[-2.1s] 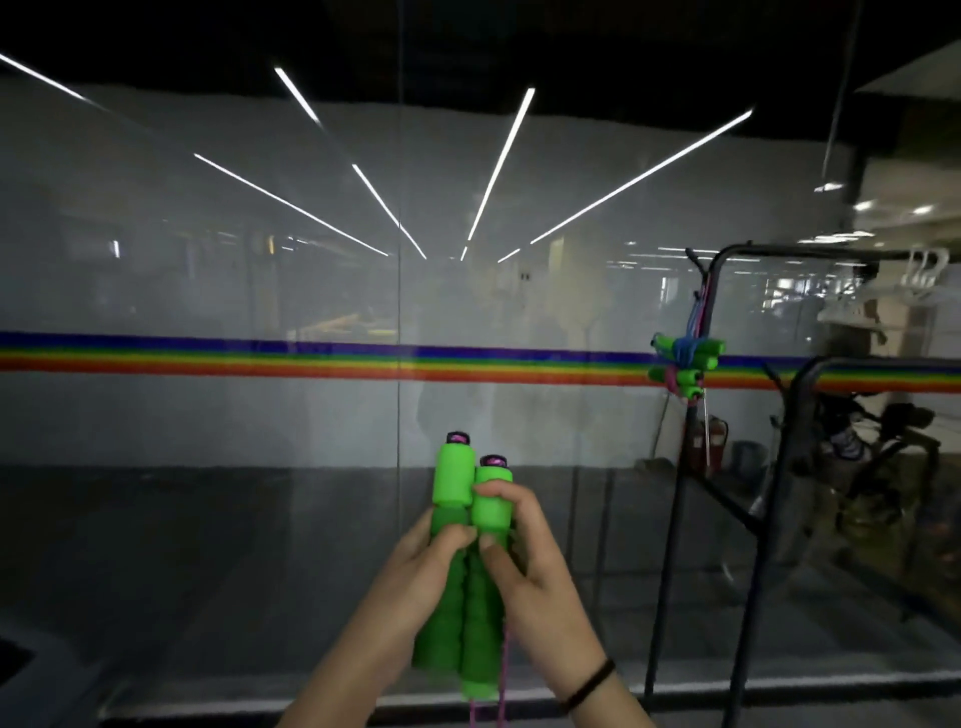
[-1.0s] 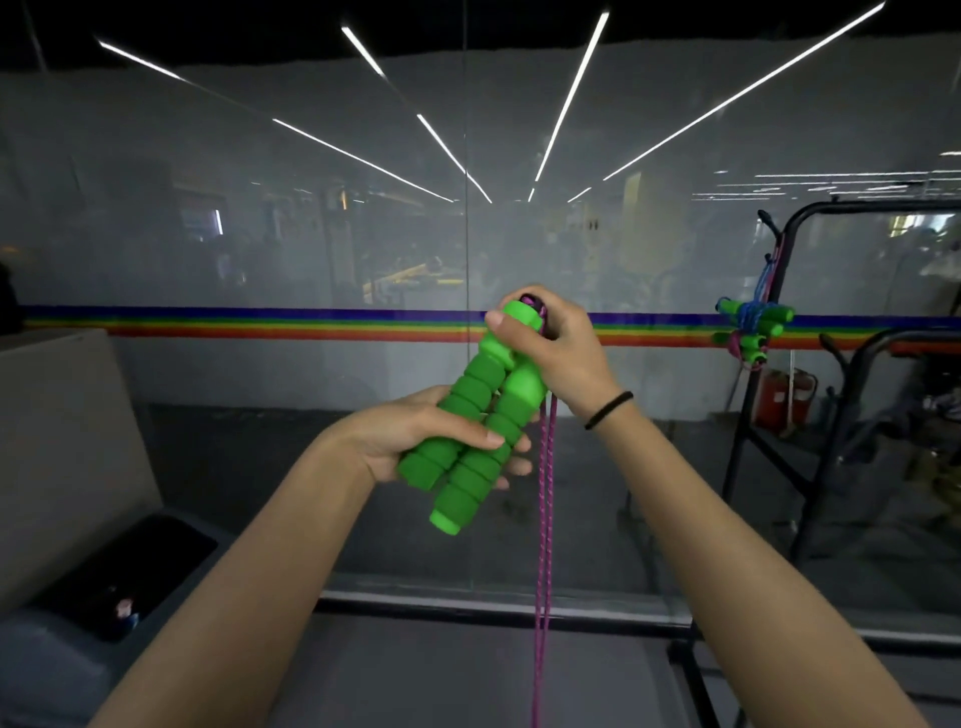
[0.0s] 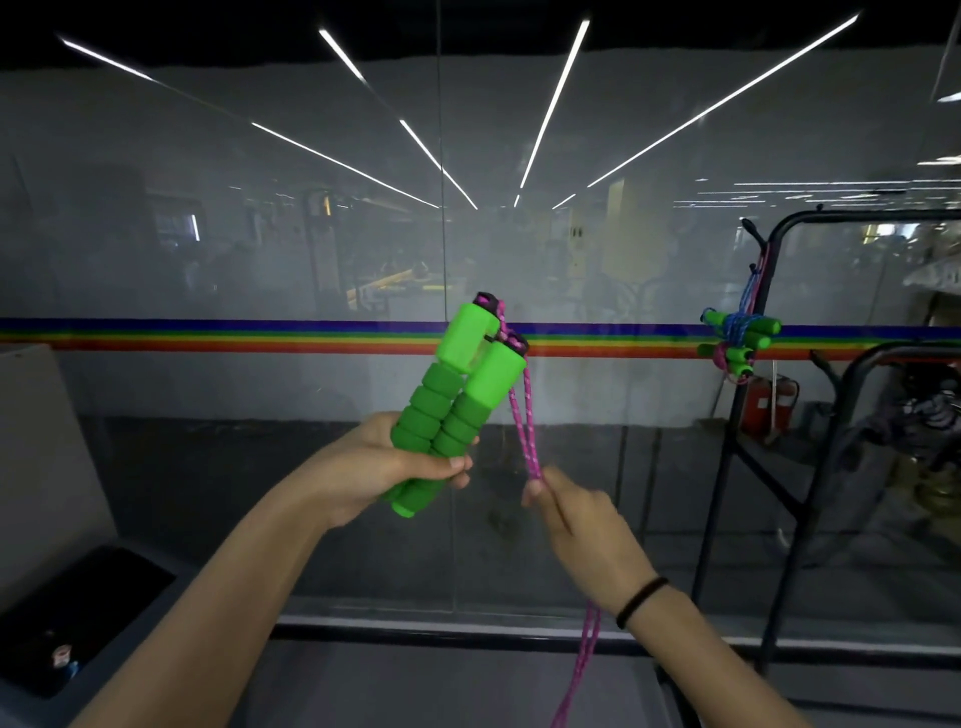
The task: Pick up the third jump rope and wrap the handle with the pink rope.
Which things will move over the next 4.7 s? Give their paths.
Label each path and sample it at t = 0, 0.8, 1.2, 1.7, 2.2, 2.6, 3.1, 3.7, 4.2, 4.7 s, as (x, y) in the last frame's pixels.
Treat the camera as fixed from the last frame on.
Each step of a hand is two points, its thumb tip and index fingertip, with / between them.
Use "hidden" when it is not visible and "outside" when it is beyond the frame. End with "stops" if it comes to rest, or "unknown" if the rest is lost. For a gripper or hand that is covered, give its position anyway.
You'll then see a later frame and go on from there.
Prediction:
pink jump rope with green handles: (456, 402) (495, 557) (478, 447) (490, 555) (495, 474) (480, 471) (507, 548) (458, 428) (499, 551) (453, 410)
left hand: (466, 473)/(477, 449) (439, 596)/(432, 578) (482, 514)/(477, 477) (450, 573)/(467, 556) (491, 550)/(495, 517) (464, 529)/(471, 489) (486, 609)/(480, 567) (469, 476)/(454, 413) (482, 606)/(514, 539) (468, 461)/(439, 394)
right hand: (530, 483)/(528, 496) (496, 501)/(496, 500) (499, 502)/(503, 549) (489, 537)/(502, 521) (505, 510)/(506, 528) (484, 544)/(507, 559) (493, 486)/(489, 479) (498, 509)/(499, 533) (496, 501)/(500, 491) (499, 457)/(483, 500)

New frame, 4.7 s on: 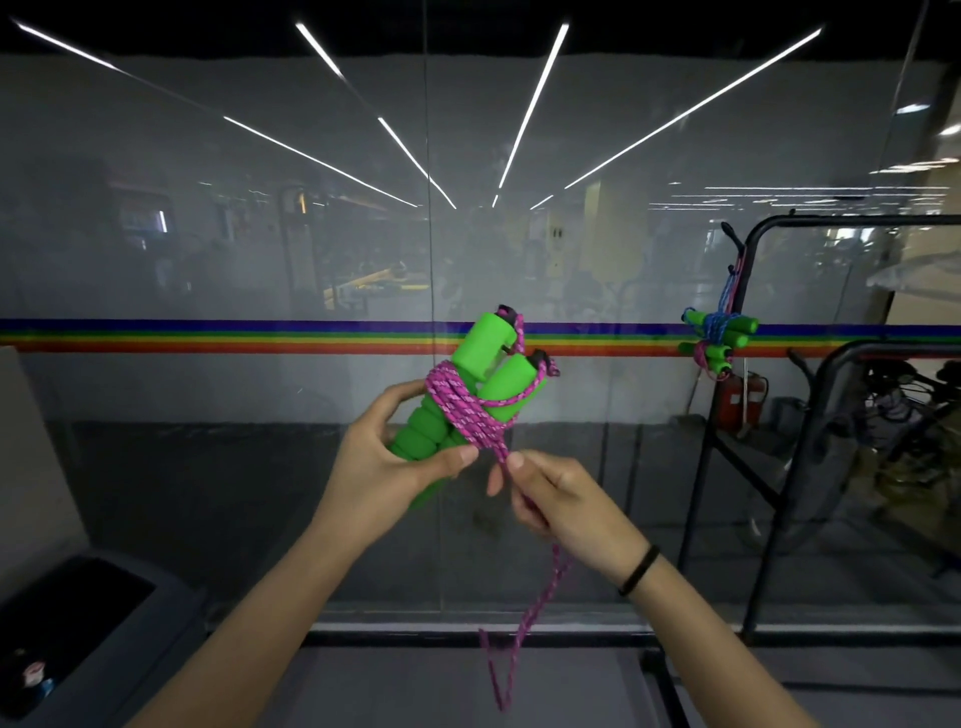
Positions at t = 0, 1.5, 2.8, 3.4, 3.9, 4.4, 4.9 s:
pink jump rope with green handles: (463, 408) (455, 443) (542, 529) (491, 496) (495, 474) (486, 462) (491, 473)
left hand: (481, 458)/(448, 393) (479, 474)/(451, 430) (545, 568)/(533, 498) (548, 577)/(508, 509) (543, 529)/(493, 438) (524, 509)/(475, 423) (520, 508)/(473, 426)
right hand: (508, 454)/(493, 496) (556, 500)/(525, 498) (489, 451)/(500, 475) (506, 414)/(474, 428) (520, 441)/(517, 409) (518, 450)/(514, 429) (520, 467)/(533, 468)

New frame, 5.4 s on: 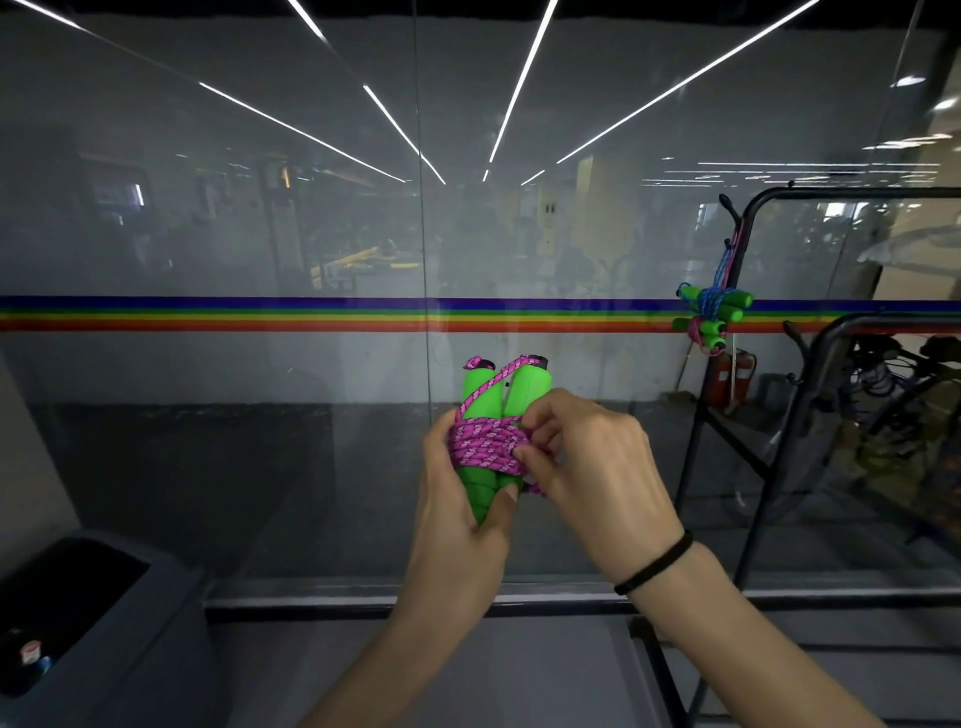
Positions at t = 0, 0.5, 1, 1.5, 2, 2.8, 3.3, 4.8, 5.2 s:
left hand: (515, 485)/(477, 402) (523, 489)/(492, 403) (558, 481)/(497, 405) (543, 471)/(506, 417) (542, 473)/(512, 413) (540, 464)/(492, 398) (523, 465)/(493, 405) (521, 454)/(494, 405) (528, 470)/(498, 404)
right hand: (520, 450)/(523, 432) (531, 442)/(554, 437) (549, 446)/(537, 437) (532, 461)/(524, 458) (533, 458)/(513, 451) (519, 449)/(513, 435) (521, 470)/(519, 446) (530, 443)/(505, 424) (518, 451)/(505, 435)

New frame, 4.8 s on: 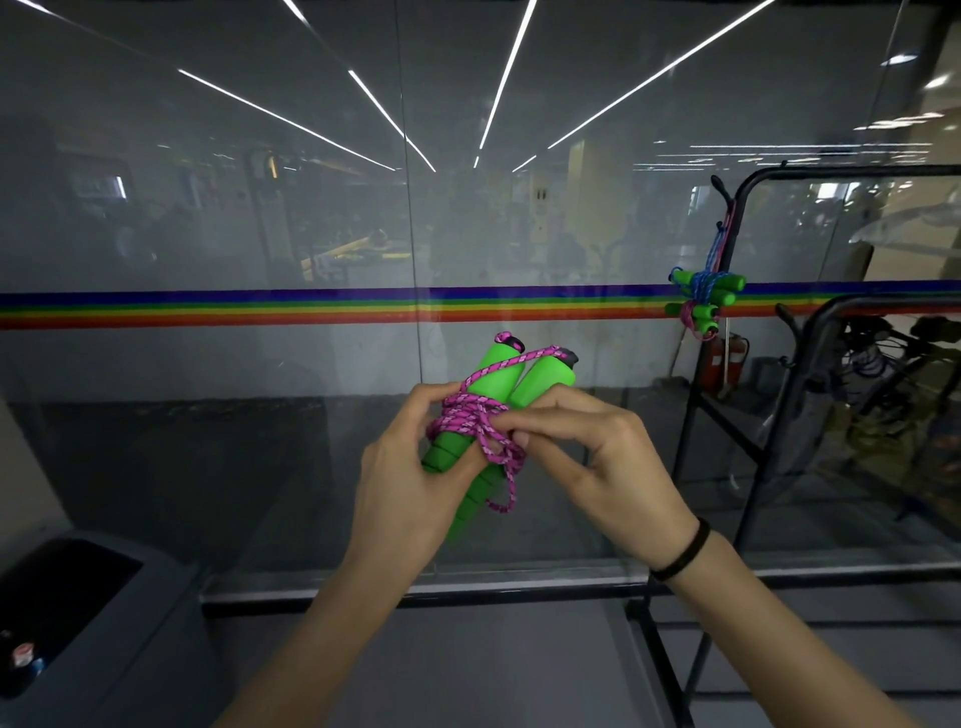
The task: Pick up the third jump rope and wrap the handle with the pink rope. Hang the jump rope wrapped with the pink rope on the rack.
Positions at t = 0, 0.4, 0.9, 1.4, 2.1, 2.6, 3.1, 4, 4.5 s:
pink jump rope with green handles: (480, 428) (480, 431) (484, 437) (466, 438) (511, 517) (533, 603) (578, 587) (690, 497) (736, 451)
left hand: (508, 446)/(479, 396) (515, 463)/(483, 395) (525, 484)/(493, 400) (473, 457)/(470, 436) (514, 543)/(536, 552) (536, 544)/(513, 526) (591, 478)/(587, 469) (731, 389)/(733, 386) (770, 362)/(771, 358)
right hand: (516, 435)/(491, 416) (504, 443)/(490, 427) (515, 435)/(511, 431) (567, 370)/(564, 370) (539, 370)/(535, 372) (530, 424)/(524, 426) (591, 446)/(584, 442) (741, 383)/(739, 383) (781, 367)/(785, 363)

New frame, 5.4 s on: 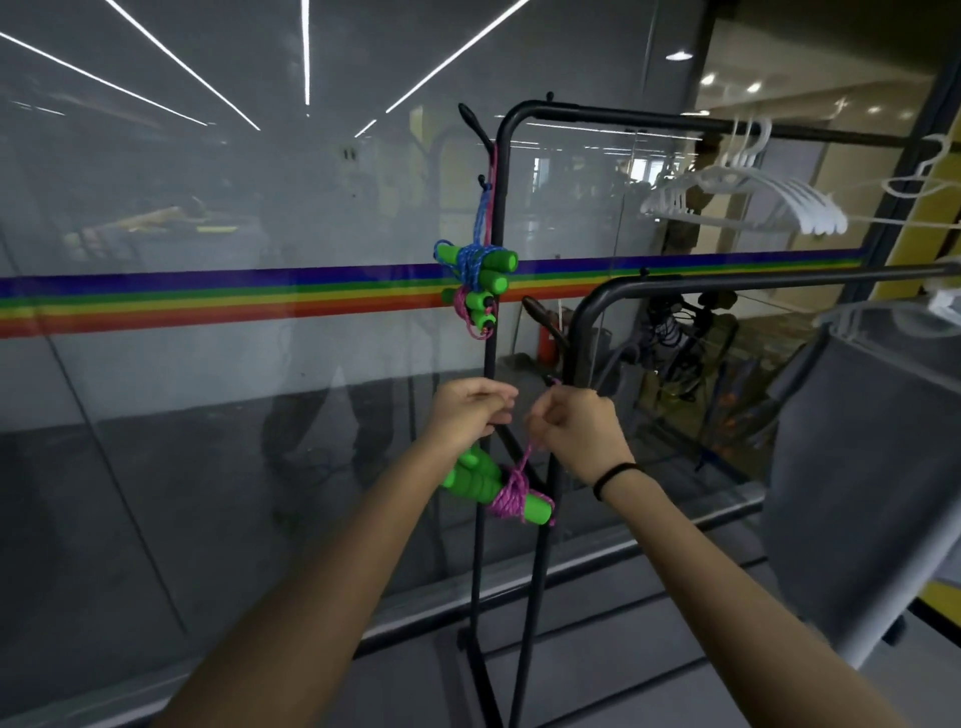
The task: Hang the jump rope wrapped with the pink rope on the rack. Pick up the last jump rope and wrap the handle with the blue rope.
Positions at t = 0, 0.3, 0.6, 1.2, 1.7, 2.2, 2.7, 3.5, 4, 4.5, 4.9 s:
left hand: (500, 397)/(517, 395) (353, 512)/(377, 509) outside outside outside outside outside outside outside outside unknown
right hand: (534, 420)/(535, 424) (409, 531)/(408, 540) outside outside outside outside outside outside outside outside unknown

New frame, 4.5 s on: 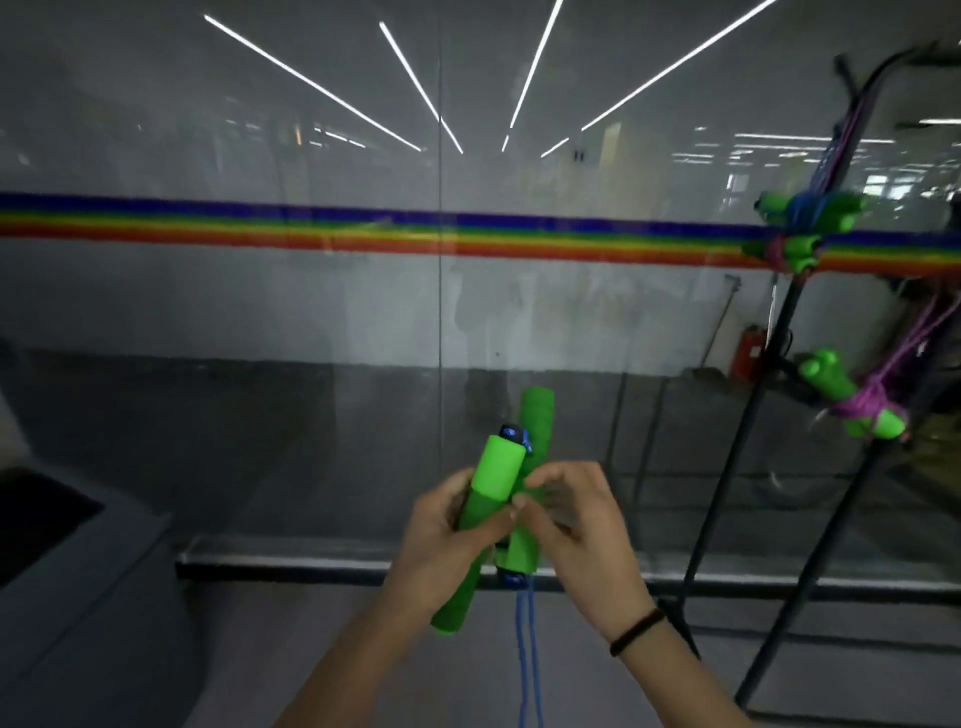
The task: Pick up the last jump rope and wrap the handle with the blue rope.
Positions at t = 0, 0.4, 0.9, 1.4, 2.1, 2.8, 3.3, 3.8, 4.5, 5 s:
blue jump rope with green handles: (503, 503) (500, 269) (445, 127) (438, 196) (522, 229) (546, 213) (478, 169) (538, 245) (647, 320) (573, 276)
left hand: (517, 516)/(511, 482) (514, 216)/(516, 240) outside/(549, 49) (515, 163)/(540, 163) (509, 283)/(516, 234) (525, 306)/(523, 249) (492, 239)/(546, 193) (535, 331)/(529, 295) (565, 377)/(604, 332) (458, 315)/(486, 300)
right hand: (512, 504)/(523, 484) (518, 244)/(535, 184) (551, 115)/(486, 35) (545, 214)/(434, 34) (528, 293)/(514, 133) (621, 224)/(608, 129) (674, 176)/(643, 221) (627, 305)/(635, 327) (641, 118)/(730, 188) (737, 101)/(731, 159)

